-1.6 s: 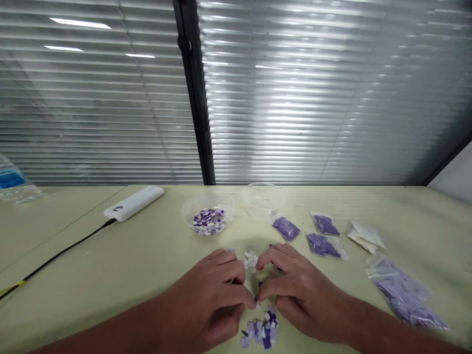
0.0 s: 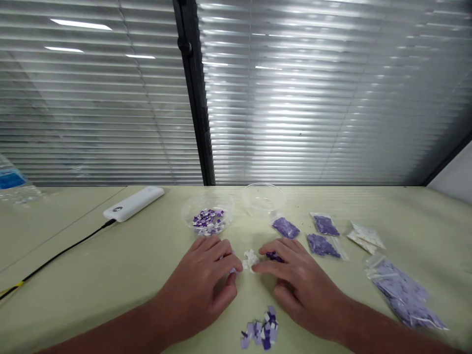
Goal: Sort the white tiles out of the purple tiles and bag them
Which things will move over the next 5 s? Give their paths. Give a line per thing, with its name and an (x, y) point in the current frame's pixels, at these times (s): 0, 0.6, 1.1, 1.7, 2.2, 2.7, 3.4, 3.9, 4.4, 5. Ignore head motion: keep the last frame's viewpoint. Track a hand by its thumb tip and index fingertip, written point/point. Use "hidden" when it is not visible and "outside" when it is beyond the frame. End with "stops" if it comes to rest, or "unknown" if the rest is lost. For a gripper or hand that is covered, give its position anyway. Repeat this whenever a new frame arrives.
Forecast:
small dark purple tile: hidden hidden hidden hidden hidden hidden (259, 296) (265, 282) hidden hidden
left hand: (229, 272)/(239, 276) (224, 274)/(234, 274) (244, 315)/(256, 308) (228, 282)/(243, 287) (235, 299)/(251, 299) (239, 296)/(258, 293) (243, 311)/(257, 314) (238, 301)/(255, 306) (235, 280)/(245, 283) (227, 281)/(244, 285)
right hand: (283, 279)/(257, 275) (287, 262)/(274, 263) (282, 291)/(274, 313) (286, 277)/(267, 283) (286, 286)/(273, 304) (282, 299)/(278, 323) (279, 288)/(265, 306) (282, 274)/(272, 290) (283, 300)/(271, 323) (286, 283)/(255, 274)

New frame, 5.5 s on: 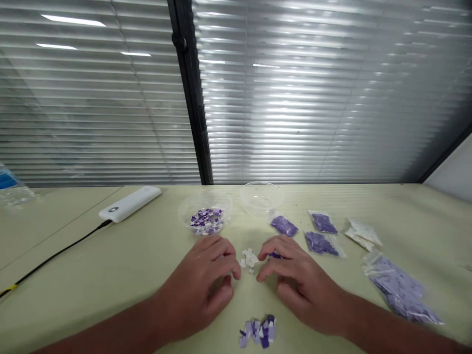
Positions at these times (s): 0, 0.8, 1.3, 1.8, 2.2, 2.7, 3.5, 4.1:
small white tile: hidden hidden (247, 299) (249, 289) (248, 277) hidden hidden hidden
left hand: (223, 279)/(237, 285) (229, 301)/(244, 313) (233, 291)/(245, 303) (229, 280)/(243, 288) (226, 281)/(238, 287) (229, 313)/(250, 322) (231, 294)/(247, 309) (235, 307)/(250, 308)
right hand: (284, 281)/(261, 286) (283, 296)/(257, 301) (285, 304)/(254, 306) (282, 298)/(249, 295) (282, 291)/(250, 281) (283, 293)/(254, 288) (278, 301)/(256, 317) (278, 296)/(260, 312)

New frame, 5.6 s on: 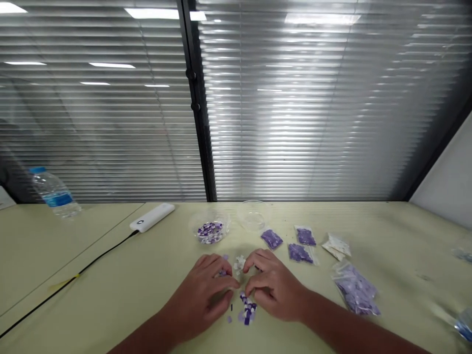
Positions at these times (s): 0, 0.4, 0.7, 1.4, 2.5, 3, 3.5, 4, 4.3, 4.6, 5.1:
left hand: (226, 288)/(239, 291) (226, 293)/(240, 298) (224, 292)/(238, 292) (223, 283)/(234, 289) (226, 295)/(240, 294) (226, 301)/(240, 301) (228, 308)/(242, 306) (228, 311)/(242, 308) stops
right hand: (257, 287)/(246, 299) (256, 287)/(246, 300) (262, 288)/(248, 294) (256, 286)/(244, 296) (261, 287)/(241, 285) (270, 273)/(255, 279) (268, 278)/(251, 284) (265, 300)/(248, 311) stops

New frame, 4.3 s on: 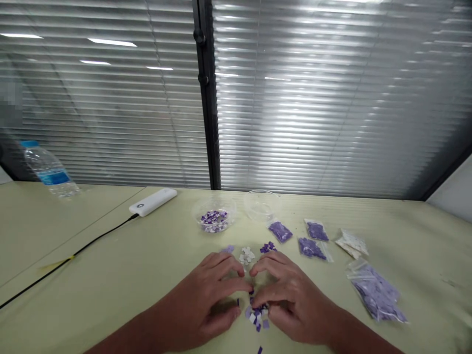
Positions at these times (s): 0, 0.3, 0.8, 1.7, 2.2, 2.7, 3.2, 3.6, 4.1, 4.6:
left hand: (234, 308)/(253, 300) (236, 305)/(252, 303) (238, 307)/(253, 304) (238, 315)/(255, 302) (235, 312)/(251, 305) (232, 301)/(248, 298) (232, 299)/(247, 300) (229, 284)/(241, 281) (231, 290)/(242, 298) (229, 289)/(243, 292)
right hand: (277, 302)/(255, 312) (276, 297)/(255, 307) (276, 299)/(257, 310) (275, 286)/(263, 299) (274, 281)/(253, 281) (275, 293)/(252, 297) (274, 290)/(250, 286) (277, 291)/(249, 284) (273, 292)/(247, 292) (275, 292)/(249, 289)

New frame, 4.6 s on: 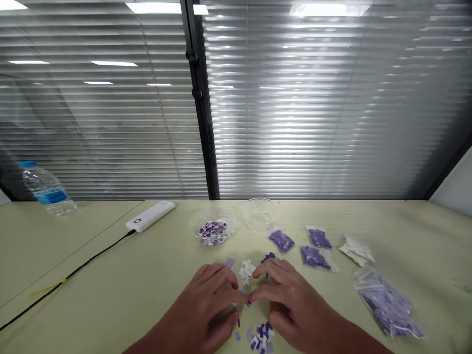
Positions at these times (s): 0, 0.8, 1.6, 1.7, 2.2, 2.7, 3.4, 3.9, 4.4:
pile of mixed purple and white tiles: (260, 337) (260, 337) (260, 337) (260, 337) (260, 337) (260, 337) (260, 337) (258, 334) (253, 331)
small dark purple tile: (249, 303) (251, 295) (251, 301) (251, 302) (250, 306) (254, 291) (269, 280) hidden hidden
left hand: (230, 308)/(245, 311) (228, 309)/(246, 311) (229, 309)/(243, 311) (229, 309)/(243, 312) (229, 300)/(240, 309) (217, 284)/(231, 288) (227, 309)/(247, 305) (242, 343)/(259, 320) (241, 353)/(263, 316)
right hand: (279, 309)/(251, 308) (276, 303)/(255, 304) (274, 320)/(247, 318) (275, 319)/(247, 319) (273, 311)/(254, 319) (278, 295)/(257, 298) (285, 281)/(268, 281) (278, 289)/(279, 311) (275, 289)/(269, 307)

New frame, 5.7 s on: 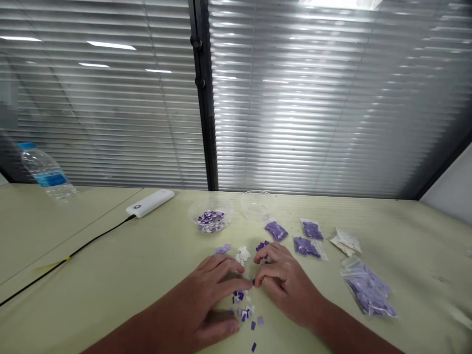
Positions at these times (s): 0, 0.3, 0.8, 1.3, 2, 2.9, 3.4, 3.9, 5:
small dark purple tile: (254, 282) (254, 281) (255, 282) (254, 281) (257, 264) hidden hidden hidden hidden
left hand: (233, 328)/(255, 291) (232, 327)/(255, 290) (233, 328)/(255, 291) (232, 325)/(255, 286) (235, 305)/(246, 286) (227, 291)/(242, 290) (228, 287)/(241, 292) (226, 286)/(240, 286) (225, 284)/(239, 288)
right hand: (267, 275)/(257, 290) (268, 275)/(257, 289) (267, 271)/(260, 286) (266, 273)/(257, 286) (267, 269)/(258, 280) (269, 284)/(248, 286) (265, 285)/(246, 294) (265, 286)/(247, 296) (265, 278)/(253, 288)

